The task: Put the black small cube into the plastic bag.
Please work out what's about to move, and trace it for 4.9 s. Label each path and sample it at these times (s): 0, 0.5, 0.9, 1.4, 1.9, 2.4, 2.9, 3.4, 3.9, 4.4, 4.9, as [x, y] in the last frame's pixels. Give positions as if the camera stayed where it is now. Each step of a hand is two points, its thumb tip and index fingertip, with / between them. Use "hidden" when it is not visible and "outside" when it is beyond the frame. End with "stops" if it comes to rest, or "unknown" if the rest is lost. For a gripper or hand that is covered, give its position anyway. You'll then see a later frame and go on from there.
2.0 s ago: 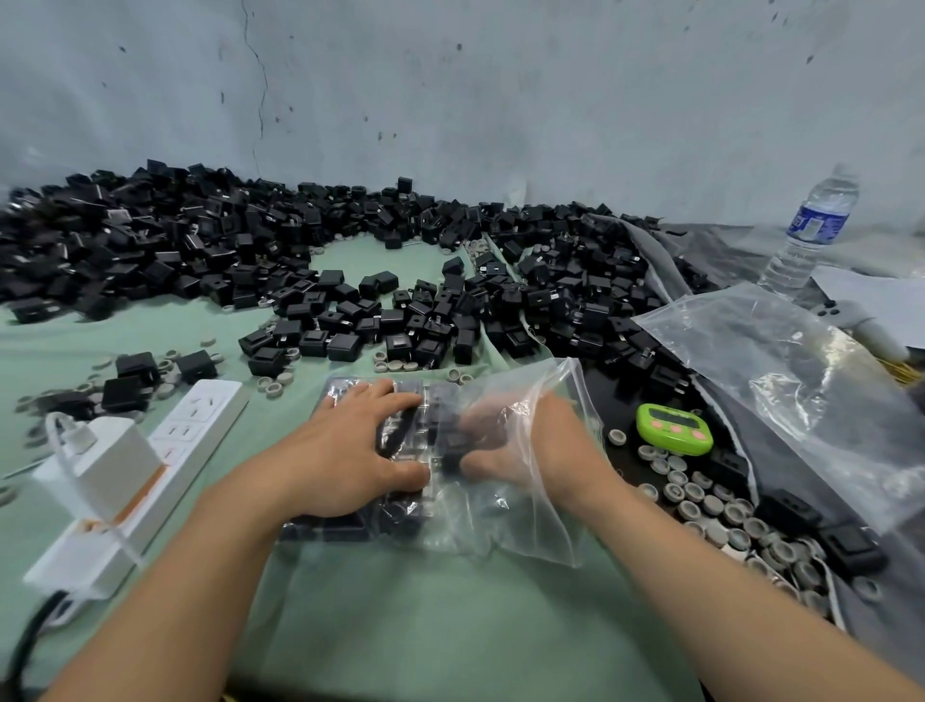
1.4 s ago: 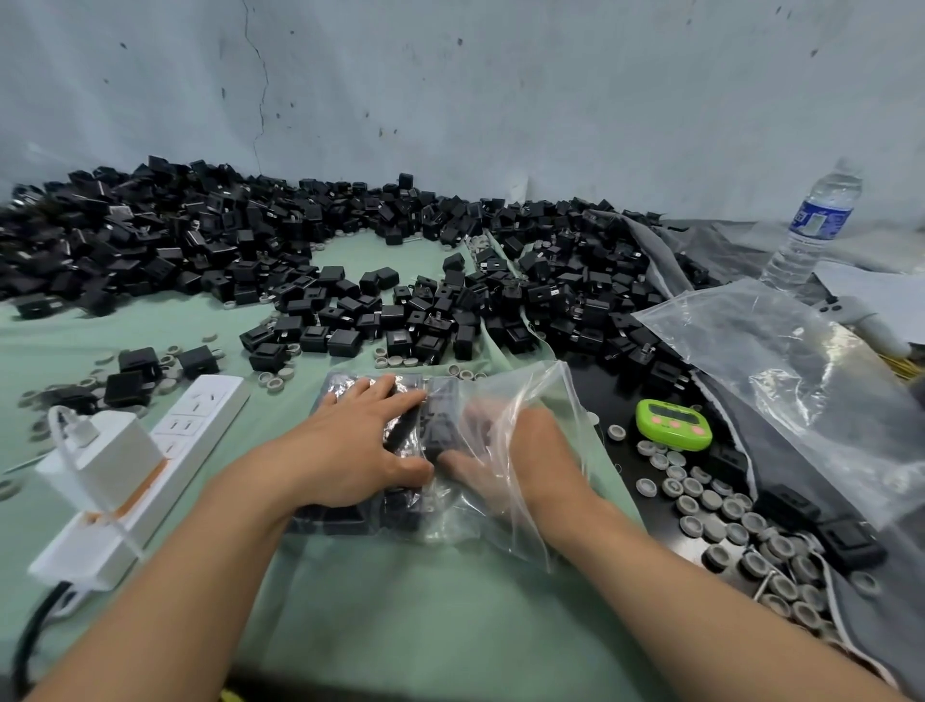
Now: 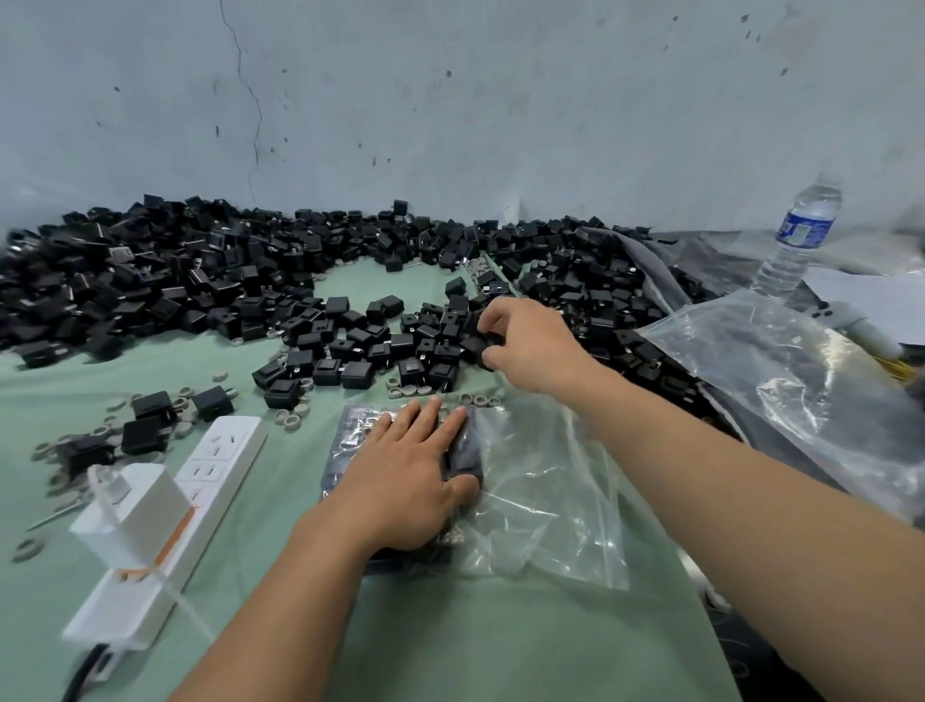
small black cube charger: [491, 339] [588, 466] [557, 482] [519, 501] [494, 500] [486, 497] [489, 497] hidden hidden hidden hidden
left hand: [478, 467]/[464, 393] [617, 475]/[544, 492] [581, 461]/[571, 488] [436, 473]/[442, 476] [461, 519]/[444, 508] [447, 535]/[427, 513] [496, 525]/[463, 515] [552, 496]/[554, 533] [500, 495]/[477, 413] [499, 484]/[471, 405] [497, 483]/[471, 402]
right hand: [491, 352]/[480, 332] [602, 490]/[571, 467] [567, 498]/[536, 497] [520, 495]/[509, 482] [498, 533]/[493, 499] [485, 532]/[499, 493] [505, 523]/[500, 489] [529, 479]/[536, 500] [566, 438]/[570, 456] [533, 358]/[526, 361] [570, 369]/[544, 362]

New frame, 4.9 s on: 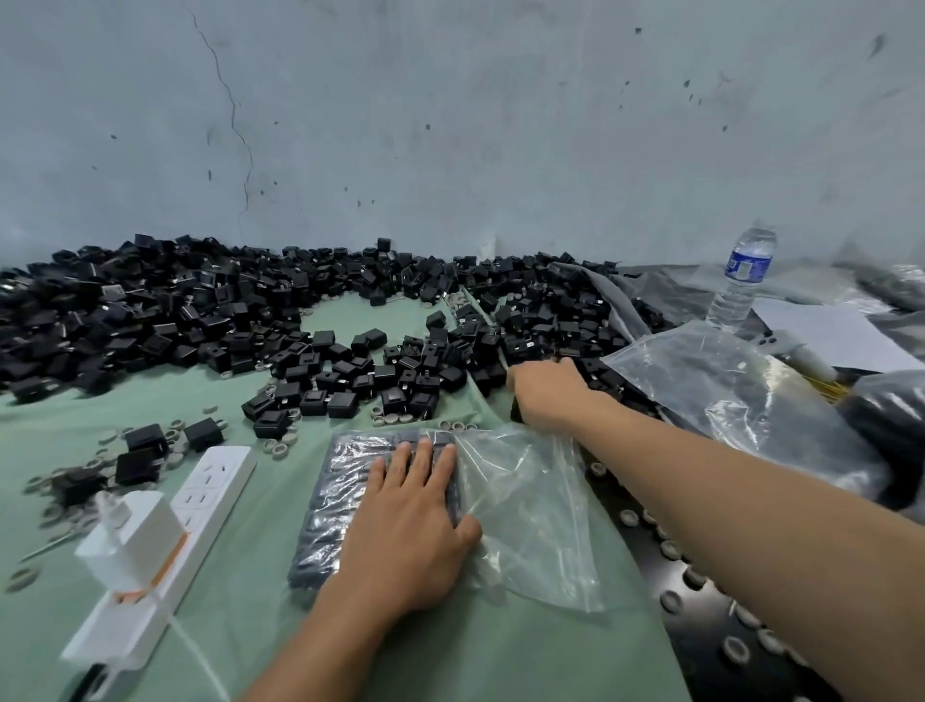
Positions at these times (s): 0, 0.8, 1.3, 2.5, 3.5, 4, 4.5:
small black cube charger: hidden [592, 465] [613, 479] [567, 447] [520, 495] [497, 519] [487, 530]
left hand: [471, 502]/[447, 427] [584, 502]/[537, 498] [625, 541]/[550, 561] [561, 501]/[543, 543] [564, 481]/[546, 522] [409, 497]/[408, 513] [432, 541]/[434, 527]
right hand: [539, 395]/[516, 389] [570, 444]/[574, 455] [585, 451]/[586, 464] [556, 430]/[542, 435] [551, 525]/[536, 529] [491, 566]/[479, 534] [476, 563]/[461, 545]

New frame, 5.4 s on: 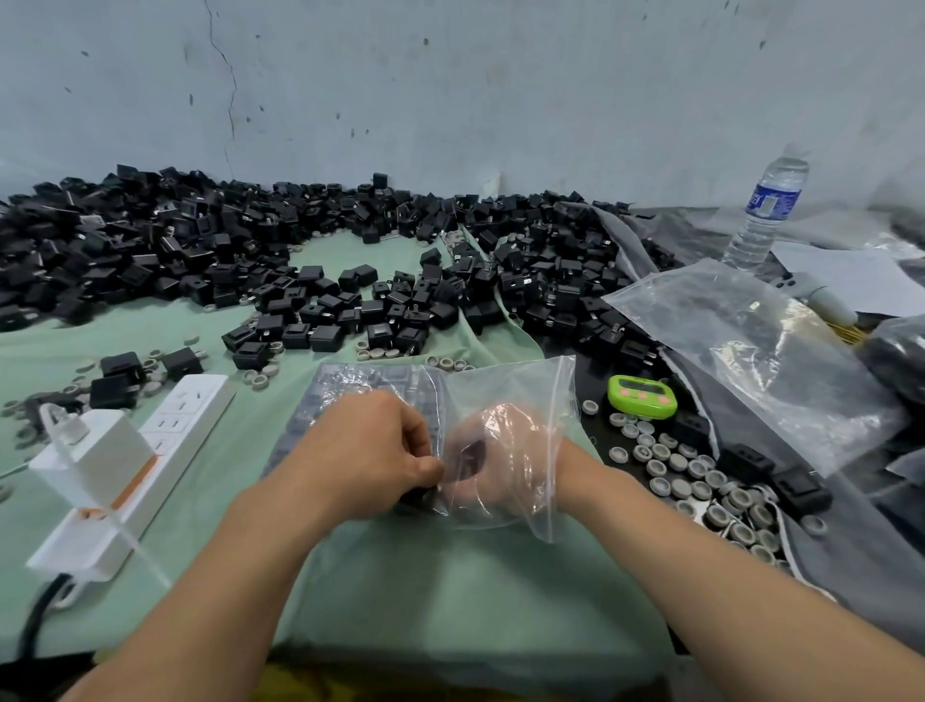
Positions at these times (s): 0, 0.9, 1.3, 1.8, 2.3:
clear plastic bag of black cubes: [428, 441] [428, 439] [437, 426] stops
small black cube charger: [465, 463] [460, 460] [465, 445] [458, 440] hidden
left hand: [440, 470]/[419, 474] [421, 489]/[364, 484] [431, 454]/[439, 448] [402, 390]/[420, 361] [440, 422]/[453, 362]
right hand: [438, 491]/[444, 478] [419, 494]/[456, 490] [439, 469]/[464, 459] [439, 456]/[443, 449] [604, 322]/[577, 329]

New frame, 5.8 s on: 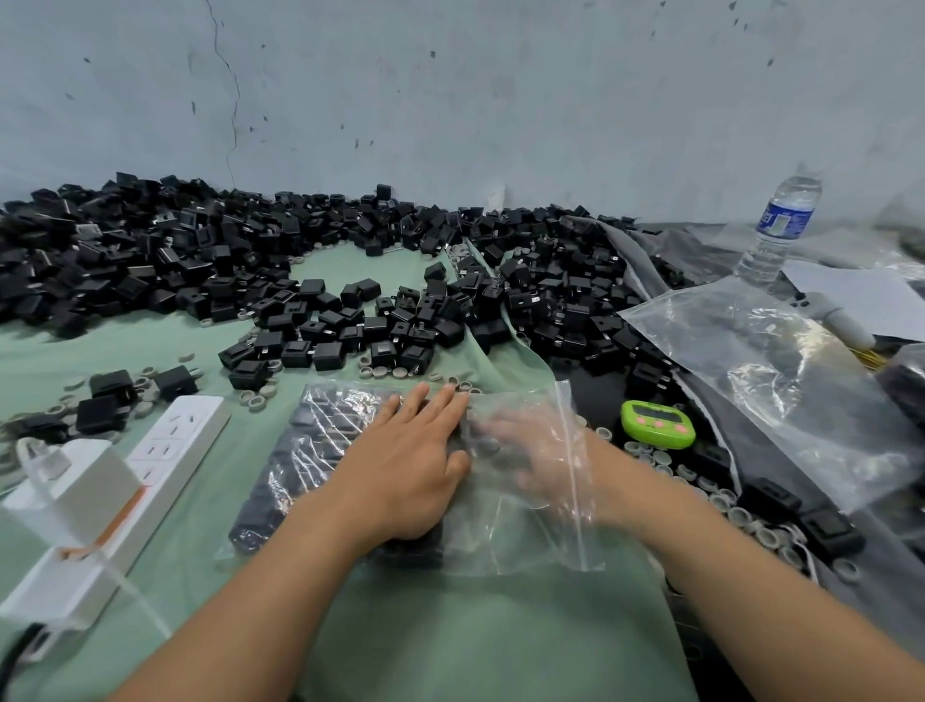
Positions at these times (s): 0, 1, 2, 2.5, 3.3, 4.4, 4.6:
clear plastic bag of black cubes: [428, 478] [426, 478] [414, 470] [412, 474] [414, 474] [405, 477] [399, 472]
small black cube charger: hidden [564, 328] [472, 433] [462, 437] [447, 433] hidden hidden
left hand: [464, 438]/[466, 375] [484, 450]/[465, 375] [473, 420]/[463, 372] [453, 448]/[441, 368] [447, 455]/[423, 357] [540, 441]/[482, 469] [537, 448]/[491, 480]
right hand: [490, 469]/[472, 427] [567, 331]/[560, 326] [474, 447]/[491, 449] [493, 448]/[489, 449] [480, 439]/[468, 445] [564, 458]/[537, 418] [560, 464]/[526, 426]

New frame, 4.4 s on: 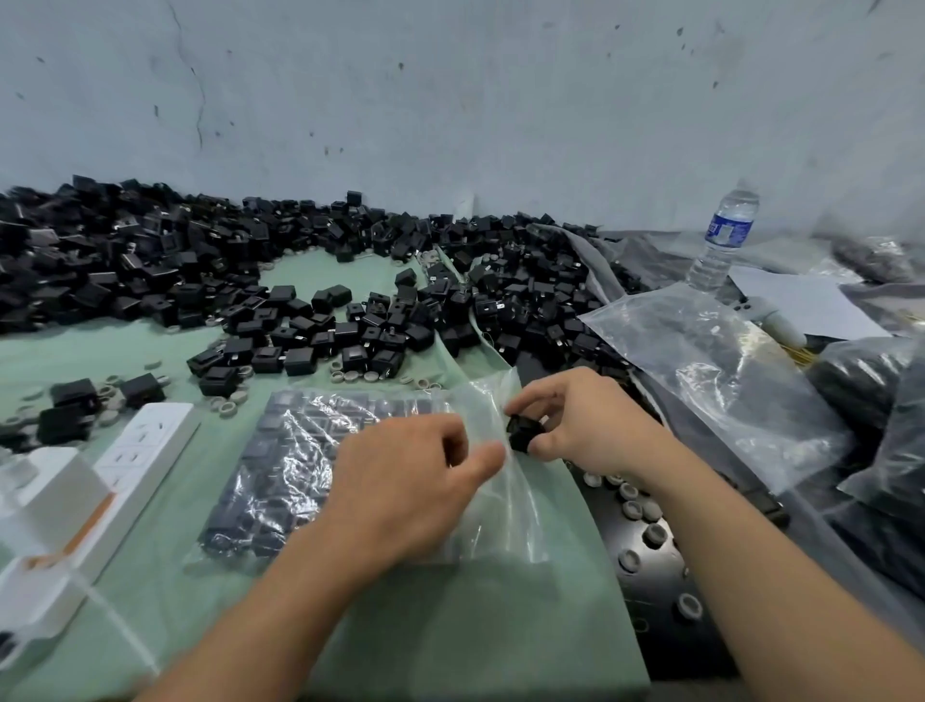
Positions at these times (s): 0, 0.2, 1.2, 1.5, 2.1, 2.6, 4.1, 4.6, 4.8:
small black cube charger: [525, 433] [515, 440] [511, 462] [487, 463] [440, 465] [414, 464] [414, 464] hidden hidden
left hand: [502, 436]/[450, 465] [501, 444]/[459, 476] [460, 426]/[456, 464] [463, 407]/[469, 440] [375, 443]/[385, 444] [376, 445]/[370, 457] [410, 504]/[399, 401] [515, 488]/[467, 500] [481, 495]/[489, 493]
right hand: [527, 453]/[502, 417] [523, 458]/[491, 424] [475, 432]/[499, 464] [446, 474]/[444, 477] [422, 472]/[450, 455] [446, 548]/[434, 529] [577, 359]/[559, 358] [520, 494]/[485, 462] [519, 482]/[471, 473]

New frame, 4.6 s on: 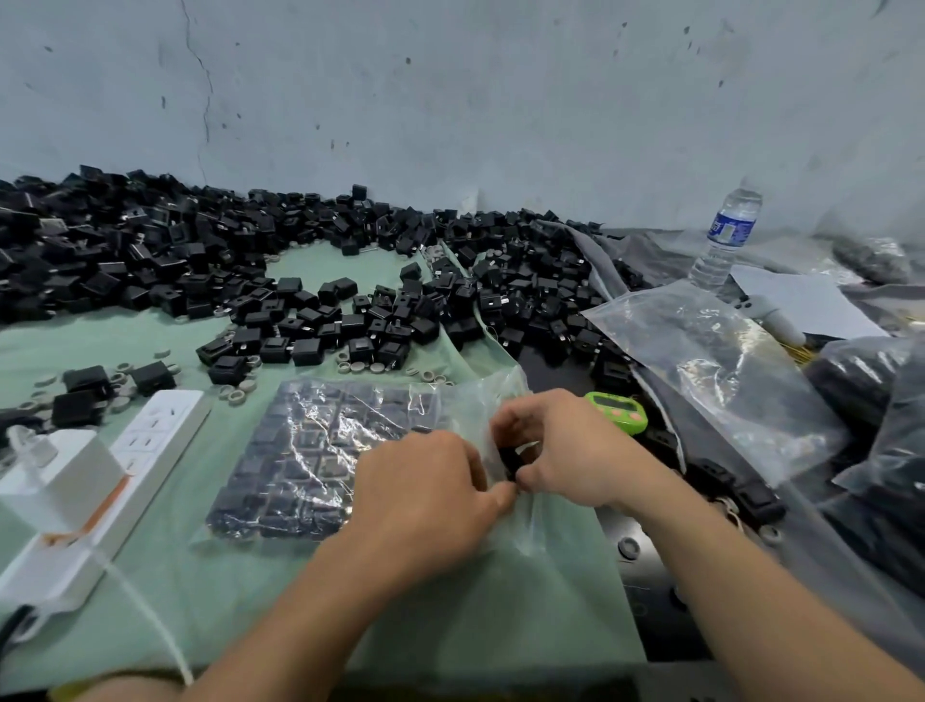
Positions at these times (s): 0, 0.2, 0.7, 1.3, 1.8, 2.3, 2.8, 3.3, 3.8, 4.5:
clear plastic bag of black cubes: [376, 462] [372, 463] [375, 459] [377, 457] [378, 460] [384, 460] [385, 426] stops
small black cube charger: [512, 459] [502, 468] [492, 460] hidden hidden [425, 483] [428, 441] [429, 435] [438, 436] hidden
left hand: [520, 476]/[473, 488] [487, 483]/[494, 481] [479, 486]/[491, 489] [505, 445]/[477, 489] [467, 428]/[459, 466] [401, 560]/[436, 418] [422, 502]/[424, 385] [422, 499]/[415, 376] [437, 448]/[432, 383] [439, 430]/[440, 380]
right hand: [523, 483]/[490, 451] [522, 471]/[476, 461] [472, 488]/[469, 478] [460, 506]/[453, 492] [430, 499]/[422, 479] [421, 498]/[441, 478] [439, 453]/[470, 447] [444, 448]/[456, 426] [434, 461]/[444, 432] [562, 349]/[555, 332]

